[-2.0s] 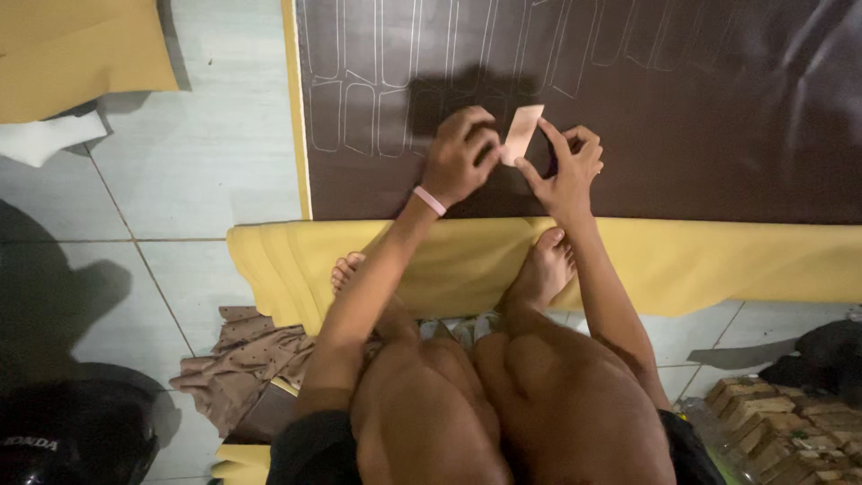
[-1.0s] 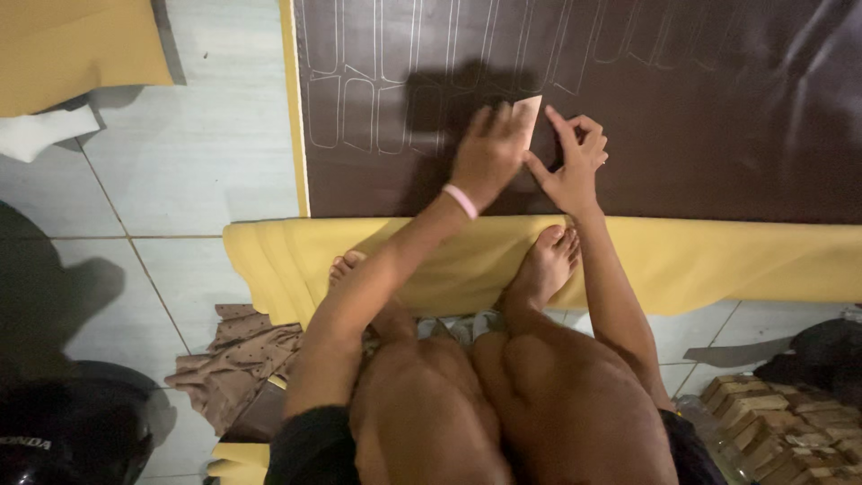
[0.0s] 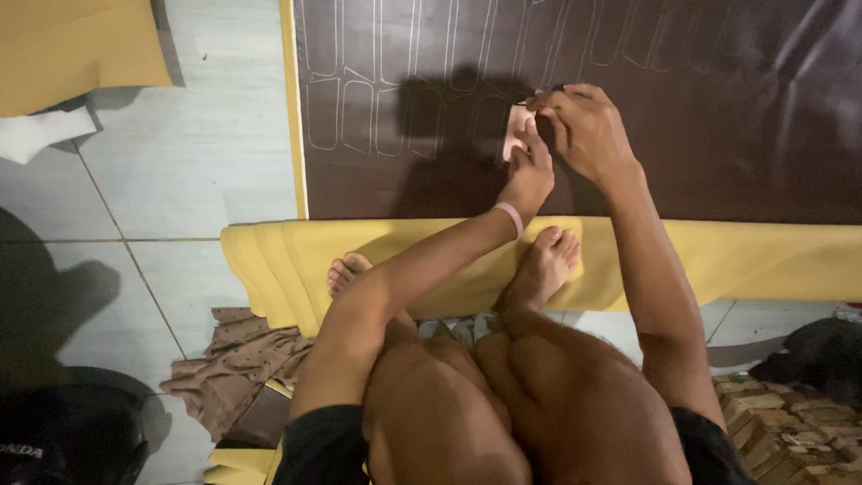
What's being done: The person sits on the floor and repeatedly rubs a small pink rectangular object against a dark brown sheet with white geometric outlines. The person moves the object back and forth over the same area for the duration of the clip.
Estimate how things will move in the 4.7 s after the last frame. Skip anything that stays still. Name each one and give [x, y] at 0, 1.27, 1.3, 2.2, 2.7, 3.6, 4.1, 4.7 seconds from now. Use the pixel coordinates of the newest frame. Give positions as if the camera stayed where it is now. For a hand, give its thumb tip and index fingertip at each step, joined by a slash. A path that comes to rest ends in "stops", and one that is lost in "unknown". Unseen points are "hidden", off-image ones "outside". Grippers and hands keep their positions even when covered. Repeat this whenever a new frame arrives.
small pink template: [519, 132] [541, 131] [550, 128] [549, 129] [550, 128] [545, 129] [549, 123] [552, 130]
left hand: [511, 156]/[522, 140] [521, 136]/[520, 131] [527, 137]/[525, 136] [507, 153]/[523, 132] [525, 156]/[521, 134] [533, 161]/[552, 147] [538, 153]/[537, 143] [526, 135]/[532, 125]
right hand: [549, 109]/[541, 104] [580, 168]/[572, 159] [587, 166]/[580, 156] [527, 165]/[552, 130] [527, 164]/[552, 129] [554, 158]/[549, 155] [577, 167]/[563, 145] [567, 186]/[554, 171]

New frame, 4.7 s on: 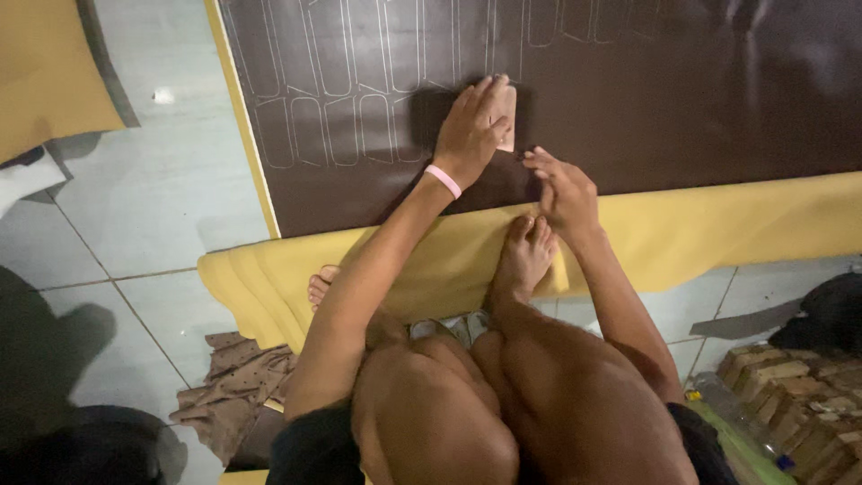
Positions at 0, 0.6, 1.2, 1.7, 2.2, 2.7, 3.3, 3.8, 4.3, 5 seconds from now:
small pink template: [505, 119] [536, 89] [536, 89] [536, 89] [536, 89] [536, 89] [514, 78] [512, 82] [510, 83] [516, 71]
left hand: [499, 128]/[503, 117] [518, 125]/[516, 114] [291, 74]/[290, 68] [362, 156]/[322, 128] [358, 186]/[338, 169] [365, 200]/[350, 199] [356, 76]/[360, 70] [447, 73]/[444, 72] [473, 98]/[474, 86] [511, 87]/[507, 69]
right hand: [546, 173]/[530, 160] [629, 204]/[623, 201] [580, 246]/[582, 242] [577, 239]/[582, 235] [588, 261]/[594, 258] [685, 244]/[696, 240] [489, 86]/[508, 34] [490, 107]/[504, 62] [494, 113]/[508, 67] [524, 85]/[542, 44]

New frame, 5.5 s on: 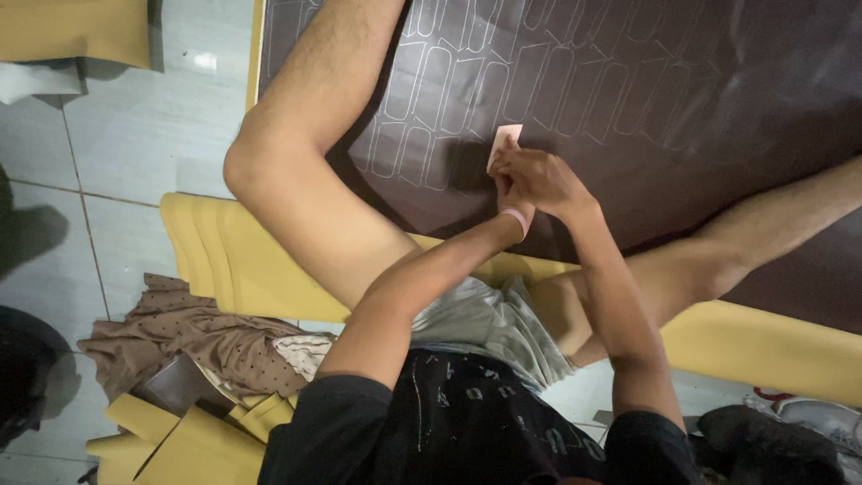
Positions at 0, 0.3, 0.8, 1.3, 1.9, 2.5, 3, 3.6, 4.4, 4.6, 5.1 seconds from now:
small pink template: [504, 147] [497, 150] [501, 149] [493, 149] [529, 172] [520, 161] stops
thin marking pen: hidden hidden [524, 130] [483, 179] [532, 191] [577, 202] [578, 192] [576, 191] [542, 144] [534, 133] [508, 188]
left hand: [489, 159]/[506, 131] [489, 161]/[510, 135] [495, 155]/[496, 151] [473, 161]/[481, 145] [499, 206]/[498, 182] [486, 153]/[486, 146] [478, 158]/[496, 148] [486, 167]/[495, 149] [507, 174]/[523, 157] [521, 176]/[524, 151] [498, 166]/[508, 152]
right hand: [511, 180]/[495, 171] [520, 145]/[511, 135] [545, 141]/[533, 131] [503, 191]/[491, 179] [528, 179]/[540, 160] [506, 190]/[527, 160] [504, 182]/[522, 150] [505, 184]/[522, 153] [530, 170]/[521, 163] [548, 147]/[540, 137] [524, 208]/[513, 196]

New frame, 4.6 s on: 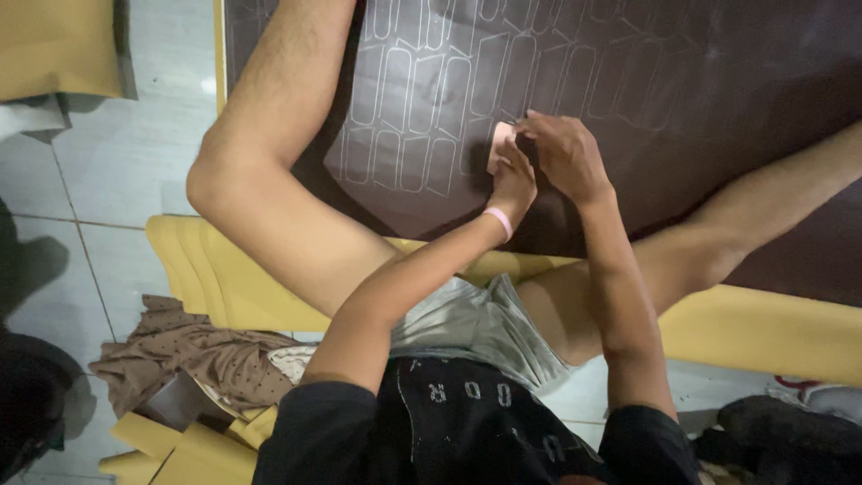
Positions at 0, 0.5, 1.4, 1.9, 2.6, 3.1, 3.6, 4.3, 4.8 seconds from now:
small pink template: [501, 147] [499, 149] [518, 152] [515, 151] [516, 152] [521, 146] [522, 152] [522, 151] [508, 153]
thin marking pen: [520, 125] [499, 184] hidden hidden hidden hidden hidden [554, 126] [525, 155]
left hand: [515, 170]/[517, 145] [490, 162]/[498, 147] [494, 159]/[489, 146] [487, 164]/[502, 150] [490, 162]/[505, 150] [536, 166]/[532, 138] [522, 177]/[541, 168] [515, 164]/[525, 147] [490, 172]/[506, 156]
right hand: [535, 138]/[525, 129] [518, 202]/[505, 191] [512, 181]/[537, 143] [512, 181]/[532, 143] [513, 180]/[532, 142] [575, 136]/[576, 129] [530, 165]/[524, 153] [571, 141]/[559, 132] [553, 166]/[546, 145]

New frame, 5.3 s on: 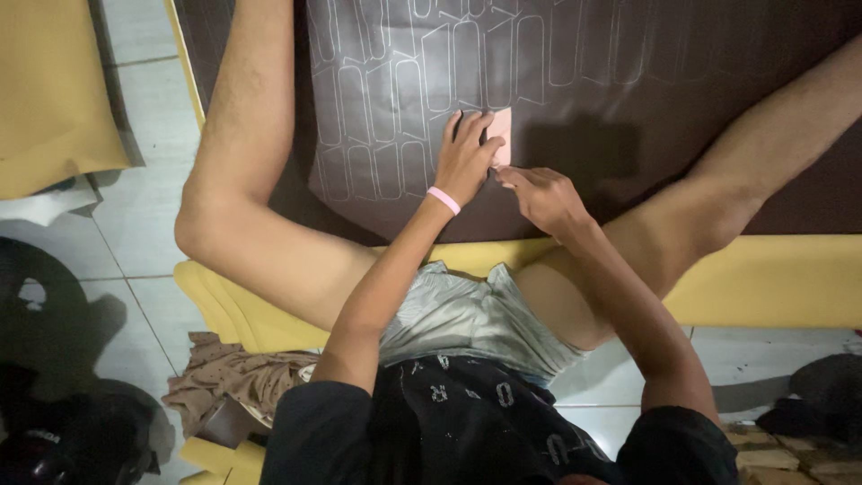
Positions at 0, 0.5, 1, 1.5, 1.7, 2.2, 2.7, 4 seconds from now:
small pink template: [500, 137] [530, 135] [531, 136] [530, 134] [531, 134] [537, 131] [535, 131] [553, 117]
left hand: [489, 162]/[500, 142] [525, 159]/[528, 159] [501, 154]/[515, 130] [499, 154]/[517, 135] [502, 154]/[519, 135] [537, 153]/[548, 131] [533, 156]/[552, 141] [544, 142]/[548, 140]
right hand: [515, 185]/[503, 175] [594, 124]/[588, 123] [540, 162]/[544, 123] [540, 163]/[542, 123] [540, 162]/[541, 122] [568, 119]/[568, 107] [549, 144]/[536, 142] [613, 109]/[610, 109]

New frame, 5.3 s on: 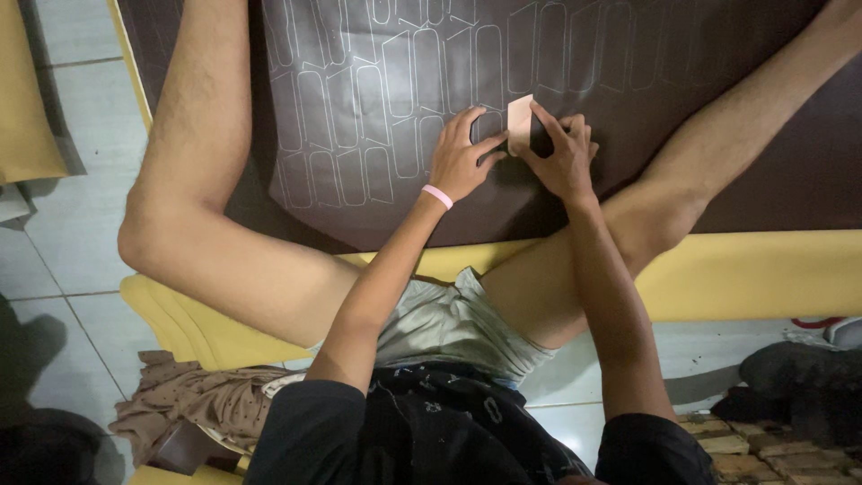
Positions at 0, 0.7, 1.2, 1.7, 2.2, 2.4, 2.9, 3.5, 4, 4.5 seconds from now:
small pink template: [519, 125] [528, 119] [527, 124] [523, 117] [515, 128] [512, 125] [529, 82] [521, 74] [530, 87] [546, 145]
thin marking pen: hidden hidden hidden [546, 94] [517, 139] [507, 155] [559, 107] hidden hidden hidden
left hand: [500, 157]/[504, 138] [529, 139]/[538, 112] [522, 136]/[535, 118] [539, 141]/[531, 124] [508, 143]/[510, 132] [506, 137]/[508, 126] [514, 95]/[512, 92] [352, 248]/[351, 244] [330, 219]/[316, 194] [360, 264]/[345, 246]
right hand: [515, 151]/[534, 107] [582, 102]/[575, 93] [532, 136]/[533, 127] [567, 93]/[559, 92] [548, 171]/[536, 159] [537, 173]/[521, 161] [581, 118]/[569, 115] [513, 92]/[533, 45] [523, 99]/[543, 55] [544, 149]/[565, 120]

